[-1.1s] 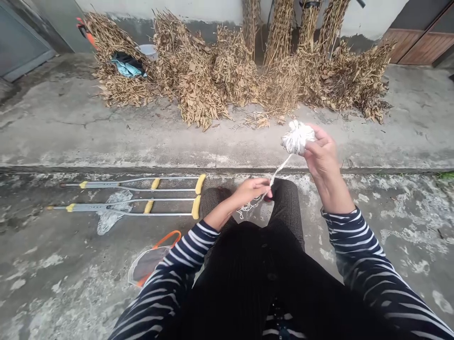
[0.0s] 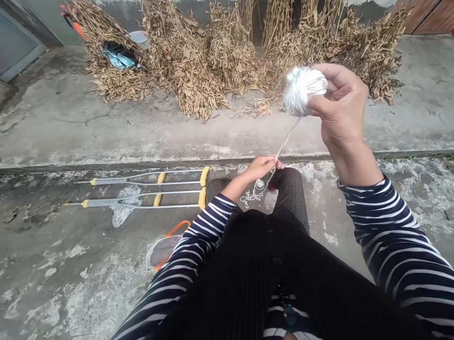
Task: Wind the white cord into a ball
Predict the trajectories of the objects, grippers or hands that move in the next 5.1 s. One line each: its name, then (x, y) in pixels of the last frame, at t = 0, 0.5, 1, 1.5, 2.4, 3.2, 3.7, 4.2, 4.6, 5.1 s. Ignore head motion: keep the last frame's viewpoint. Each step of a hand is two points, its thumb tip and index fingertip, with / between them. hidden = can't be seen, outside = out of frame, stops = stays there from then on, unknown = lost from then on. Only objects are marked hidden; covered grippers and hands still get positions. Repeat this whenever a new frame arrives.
ball of white cord: (304, 91) (310, 62) (348, 11) (275, 69) (298, 56) (335, 4) (302, 106) (259, 165) (270, 174) (286, 143)
left hand: (278, 162)/(278, 169) (284, 152)/(278, 160) (265, 168)/(262, 173) (281, 117)/(284, 116) (271, 151)/(274, 156) (266, 143)/(269, 148) (227, 167)/(227, 173) (225, 94)/(231, 99) (248, 146)/(248, 146) (273, 182)/(270, 186)
right hand: (304, 101)/(313, 73) (312, 78)/(322, 33) (351, 29)/outside (267, 88)/(279, 49) (288, 66)/(307, 34) (320, 21)/outside (295, 116)/(301, 101) (262, 173)/(257, 159) (276, 182)/(272, 153) (283, 154)/(286, 138)

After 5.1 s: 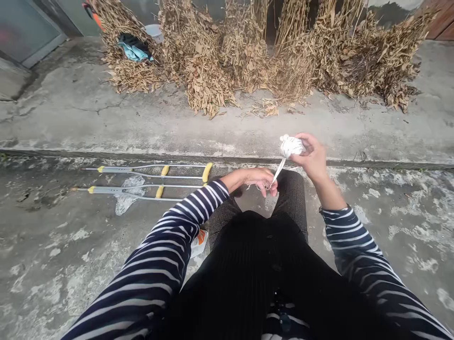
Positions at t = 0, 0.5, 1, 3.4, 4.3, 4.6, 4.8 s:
ball of white cord: (292, 146) (280, 165) (287, 162) outside (327, 71) (333, 65) (313, 84)
left hand: (276, 185)/(272, 189) (277, 176)/(276, 182) (277, 182)/(276, 186) (243, 158)/(244, 159) (230, 118)/(237, 126) (278, 149)/(281, 145) (291, 141)/(292, 134)
right hand: (288, 158)/(292, 141) (282, 171)/(277, 159) (282, 169)/(283, 156) outside (337, 70)/(319, 52) (342, 68)/(323, 44) (316, 90)/(302, 71)

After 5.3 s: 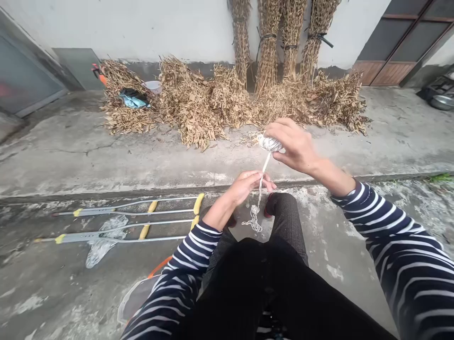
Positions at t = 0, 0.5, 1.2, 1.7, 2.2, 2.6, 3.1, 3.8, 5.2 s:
ball of white cord: (272, 143) (263, 152) (270, 150) (269, 150) (280, 145) (278, 153) (265, 173) (261, 197) (294, 201)
left hand: (266, 172)/(269, 181) (266, 157)/(267, 170) (262, 178)/(264, 183) (263, 181)/(265, 186) (268, 180)/(267, 185) (264, 195)/(262, 203) (256, 183)/(254, 196) (252, 166)/(247, 171) (235, 159)/(237, 163)
right hand: (275, 147)/(262, 138) (261, 158)/(255, 146) (269, 156)/(263, 145) (266, 159)/(261, 146) (275, 154)/(273, 139) (275, 159)/(273, 145) (269, 178)/(262, 170) (265, 204)/(258, 191) (297, 206)/(293, 186)

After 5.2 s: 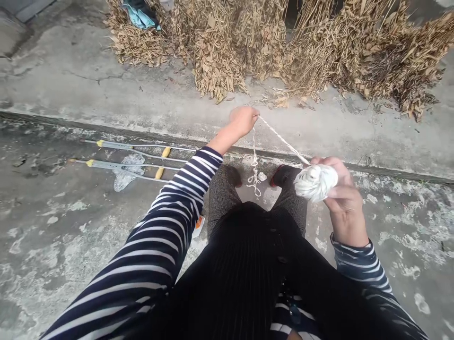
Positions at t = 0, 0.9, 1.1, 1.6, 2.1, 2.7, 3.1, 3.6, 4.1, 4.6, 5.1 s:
ball of white cord: (316, 182) (343, 159) (359, 149) (347, 146) (291, 141) (290, 143) (289, 158) (296, 166) (300, 161) (294, 163) (293, 167)
left hand: (256, 117)/(257, 123) (274, 92)/(281, 100) (270, 163)/(275, 170) (282, 138)/(287, 144) (245, 110)/(249, 108) (282, 137)/(281, 137) (281, 118)/(274, 129) (277, 147)/(269, 148) (275, 153)/(275, 155) (265, 157)/(267, 159) (266, 160)/(267, 161)
right hand: (326, 191)/(325, 166) (354, 171)/(364, 135) (370, 164)/(389, 125) (369, 156)/(368, 123) (298, 146)/(300, 128) (297, 150)/(299, 127) (294, 169)/(294, 134) (302, 176)/(296, 146) (309, 169)/(305, 146) (301, 169)/(299, 149) (301, 172)/(298, 153)

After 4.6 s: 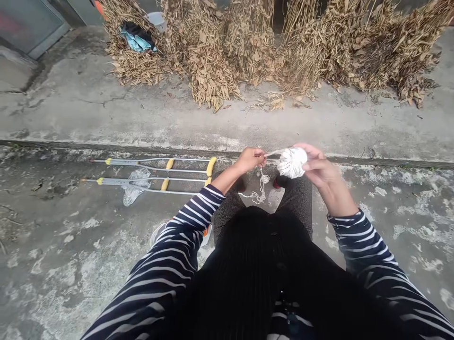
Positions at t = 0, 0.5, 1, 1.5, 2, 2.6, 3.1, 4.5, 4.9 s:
ball of white cord: (292, 162) (292, 167) (296, 168) (284, 173) (276, 167) (286, 140) (295, 126) (302, 111) (279, 147)
left hand: (264, 159)/(266, 161) (265, 162)/(266, 163) (259, 162)/(257, 164) (265, 163)/(265, 165) (277, 171)/(276, 165) (263, 185)/(268, 183) (264, 174)/(264, 175) (268, 171)/(268, 173) (274, 146)/(277, 136)
right hand: (298, 168)/(294, 148) (298, 171)/(294, 152) (300, 171)/(296, 155) (289, 175)/(284, 157) (282, 171)/(278, 152) (290, 147)/(292, 130) (298, 135)/(304, 117) (306, 118)/(304, 102) (285, 150)/(277, 136)

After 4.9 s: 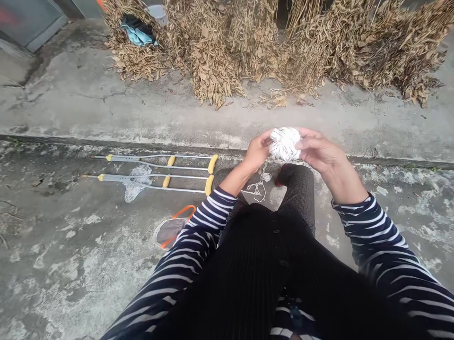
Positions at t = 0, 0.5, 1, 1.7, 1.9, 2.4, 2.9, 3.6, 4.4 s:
ball of white cord: (284, 144) (290, 138) (292, 128) (302, 120) (285, 137) (284, 127) (284, 125) (274, 165) (280, 170)
left hand: (280, 143)/(282, 134) (278, 151)/(280, 154) (278, 158)/(276, 162) (268, 169)/(267, 177) (275, 157)/(271, 146) (282, 150)/(281, 154) (278, 165)/(276, 167) (269, 155)/(267, 162) (268, 164)/(266, 169)
right hand: (292, 147)/(284, 133) (298, 142)/(291, 132) (299, 131)/(293, 120) (304, 125)/(305, 105) (289, 142)/(287, 122) (287, 130)/(287, 113) (283, 131)/(285, 113) (270, 175)/(268, 161) (282, 177)/(278, 162)

